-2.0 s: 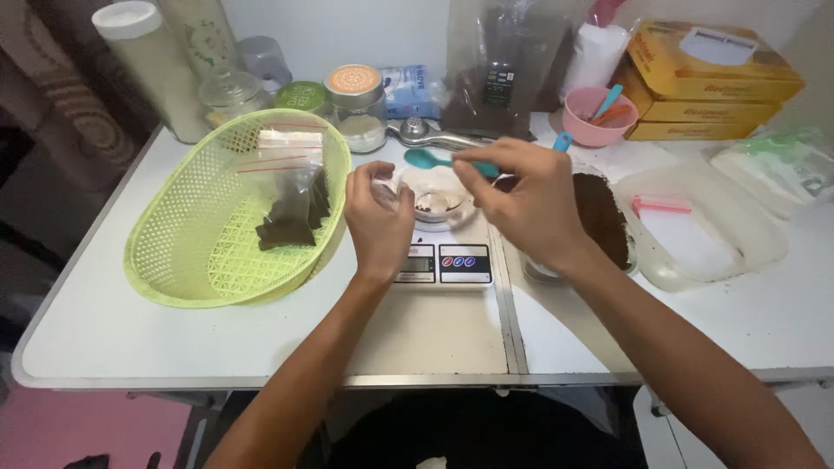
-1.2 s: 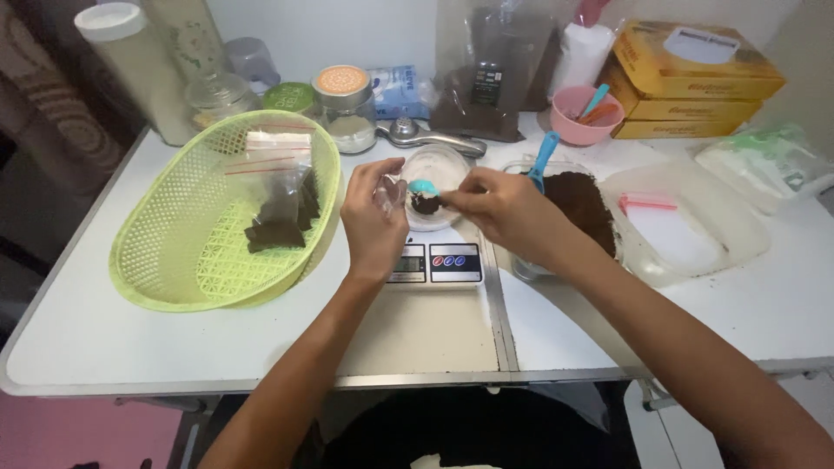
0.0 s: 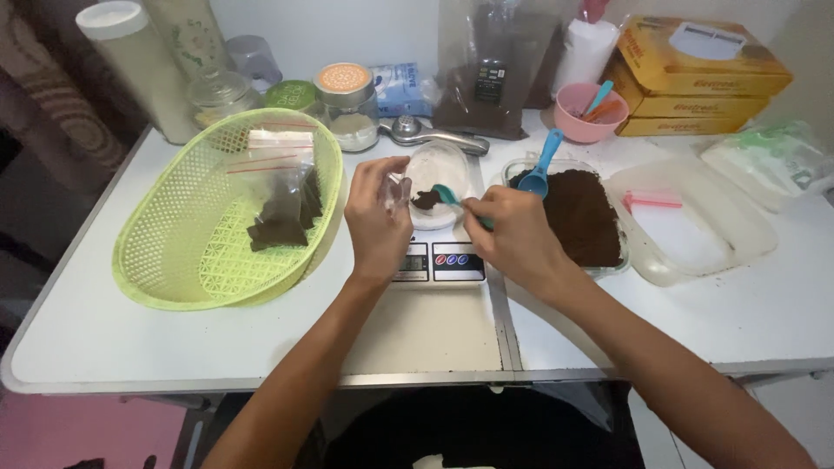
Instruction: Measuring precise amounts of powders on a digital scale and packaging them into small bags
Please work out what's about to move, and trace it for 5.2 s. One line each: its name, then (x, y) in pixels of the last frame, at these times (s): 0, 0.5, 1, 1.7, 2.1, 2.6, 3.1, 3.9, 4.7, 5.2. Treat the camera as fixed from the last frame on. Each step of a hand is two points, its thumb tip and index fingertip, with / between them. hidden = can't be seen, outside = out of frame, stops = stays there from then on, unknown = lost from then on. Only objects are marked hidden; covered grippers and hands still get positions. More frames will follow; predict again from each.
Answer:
teal plastic spoon: (461, 205) (435, 209) (443, 192) (447, 176) (428, 192) (443, 160) (446, 201) (443, 199) (459, 206) (456, 194)
left hand: (403, 179)/(405, 159) (402, 181)/(397, 160) (395, 184)/(388, 162) (408, 188)/(394, 160) (417, 199)/(404, 165) (396, 192)/(381, 166) (400, 185)/(395, 158) (405, 184)/(402, 161) (410, 183)/(409, 163) (408, 179)/(402, 161)
right hand: (465, 211)/(462, 217) (448, 217)/(443, 208) (458, 198)/(452, 192) (473, 182)/(464, 169) (445, 190)/(432, 186) (453, 162)/(447, 151) (464, 211)/(451, 206) (461, 217)/(452, 214) (466, 205)/(461, 206) (475, 197)/(468, 191)

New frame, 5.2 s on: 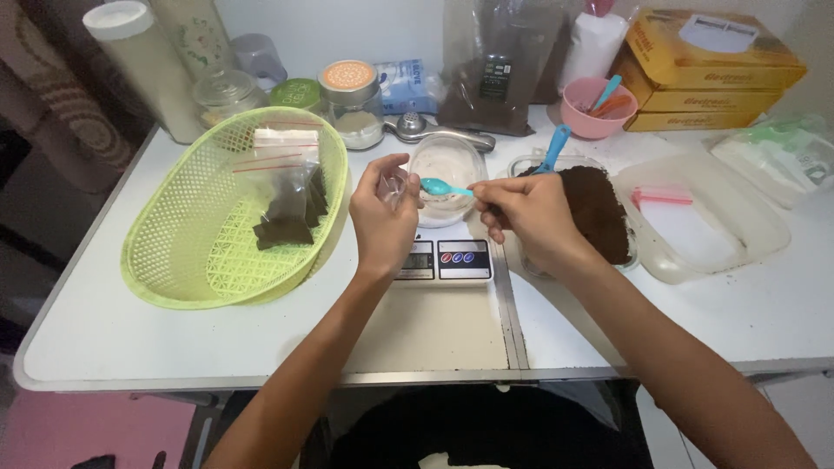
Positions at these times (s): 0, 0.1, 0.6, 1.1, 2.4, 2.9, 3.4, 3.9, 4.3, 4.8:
teal plastic spoon: (460, 190) (464, 186) (461, 176) (515, 150) (618, 201) stops
small clear plastic cup: (447, 173) (447, 173) (451, 183) (467, 182) (578, 142) (624, 139) (698, 110) (625, 120) (587, 113) (576, 73)
small zip bag of brown powder: (394, 189) (394, 190) (404, 196) (410, 195) (509, 217) (525, 219) (536, 173) (550, 173) (537, 170) (462, 156)
left hand: (412, 176)/(406, 157) (411, 175)/(405, 158) (423, 190)/(413, 161) (431, 183)/(427, 158) (530, 170)/(524, 161) (547, 170)/(535, 160) (555, 181)/(547, 109) (576, 192)/(556, 120) (565, 180)/(540, 119) (469, 164)/(458, 100)
right hand: (480, 193)/(473, 187) (487, 189)/(480, 183) (481, 174)/(473, 165) (523, 139)/(524, 141) (616, 190)/(631, 107) (587, 178)/(622, 81) (685, 174)/(653, 63) (588, 172)/(562, 95) (544, 182)/(561, 115) (532, 96)/(567, 62)

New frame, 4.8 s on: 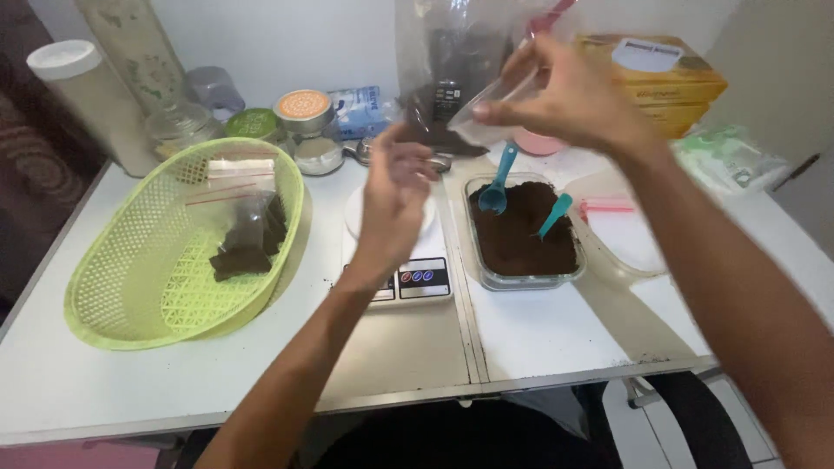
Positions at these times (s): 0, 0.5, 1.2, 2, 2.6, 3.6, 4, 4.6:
small clear plastic cup: (502, 102) (395, 196) (384, 202) stops
small zip bag of brown powder: (414, 179) (357, 187) (404, 219) (451, 241) (458, 242) (454, 233) (332, 192) (224, 249)
left hand: (422, 186)/(406, 126) (359, 169)/(345, 164) (402, 185)/(394, 185) (444, 217)/(446, 211) (447, 216)/(450, 211) (412, 209)/(416, 208) (286, 167)/(280, 163) (133, 243)/(174, 234)
right hand: (472, 121)/(505, 88) (375, 213)/(411, 164) (422, 188)/(421, 183) (454, 207)/(453, 213) (473, 196)/(472, 203) (473, 192)/(479, 198) (350, 155)/(366, 154) (266, 214)/(242, 220)

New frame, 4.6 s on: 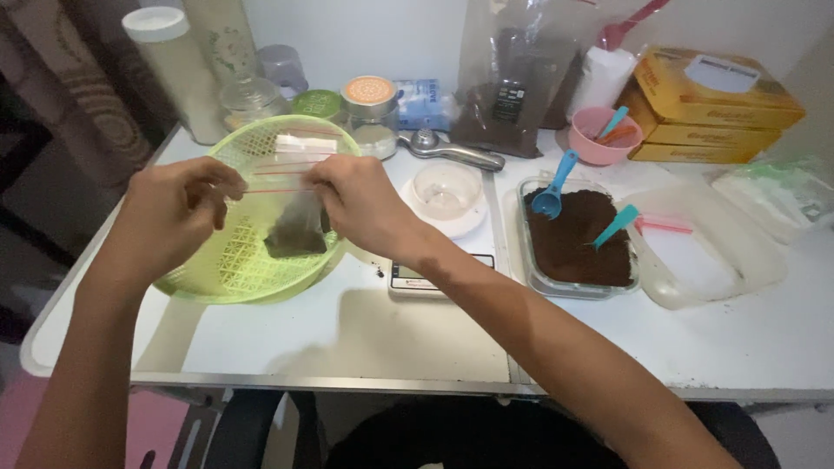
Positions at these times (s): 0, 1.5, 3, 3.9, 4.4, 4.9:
blue measuring scoop: (555, 186) (561, 184) (571, 196) (558, 209) (585, 176) (574, 195)
left hand: (204, 200)/(241, 196) (405, 184)/(409, 152) (400, 178)/(409, 166) (401, 180)/(411, 173) stops
right hand: (328, 187)/(304, 190) (561, 175)/(563, 158) (566, 195)/(558, 181) (559, 201)/(559, 188) (591, 164)/(600, 151) (576, 189)/(577, 179)

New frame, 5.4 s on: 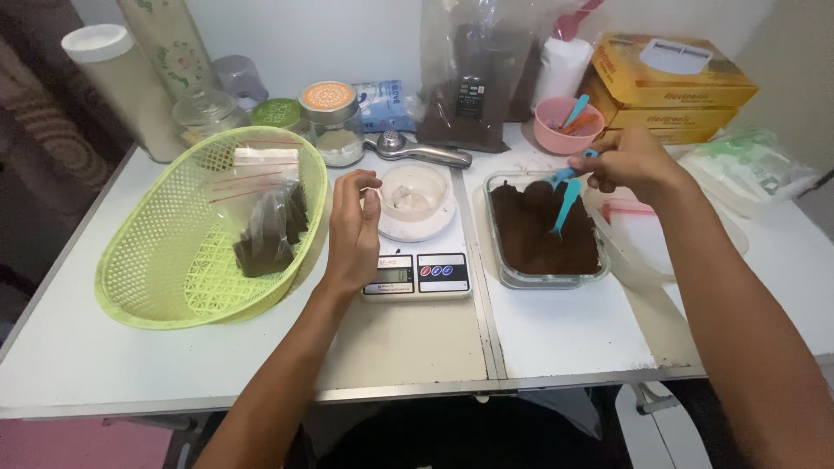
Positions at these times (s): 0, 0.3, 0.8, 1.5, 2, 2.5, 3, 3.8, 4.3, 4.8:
blue measuring scoop: (559, 177) (561, 179) (554, 162) (450, 149) (435, 168) (545, 156) (546, 188) (538, 196) (530, 213) (523, 228)
right hand: (575, 165)/(580, 161) (580, 170)/(585, 166) (564, 153)/(574, 156) (461, 135)/(470, 125) (436, 169)/(429, 159) (563, 133)/(561, 129) (562, 163)/(566, 150) (552, 182)/(543, 186) (539, 207)/(534, 200) (522, 240)/(513, 224)

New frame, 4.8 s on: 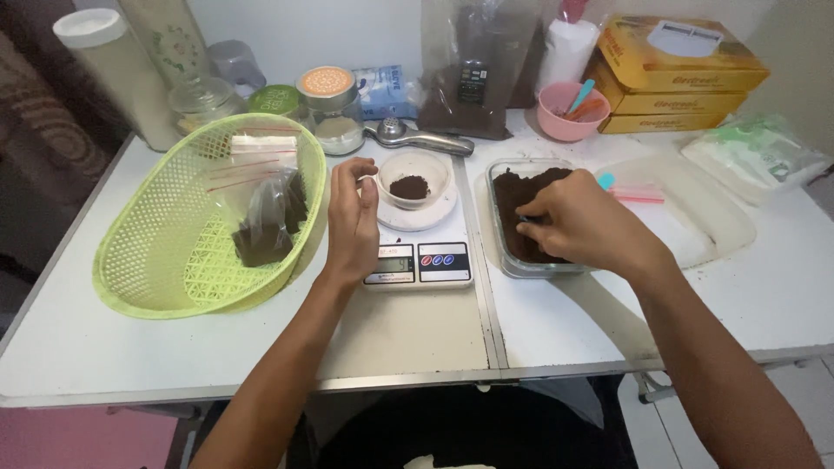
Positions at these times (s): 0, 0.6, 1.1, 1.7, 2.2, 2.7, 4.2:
blue measuring scoop: (525, 218) (560, 180) (528, 210) (550, 189) (571, 163) (493, 136) (425, 174)
right hand: (523, 230)/(514, 213) (578, 155)/(572, 172) (537, 216)/(527, 202) (562, 169)/(557, 168) (604, 136)/(600, 155) (533, 108)/(532, 115) (438, 163)/(446, 160)

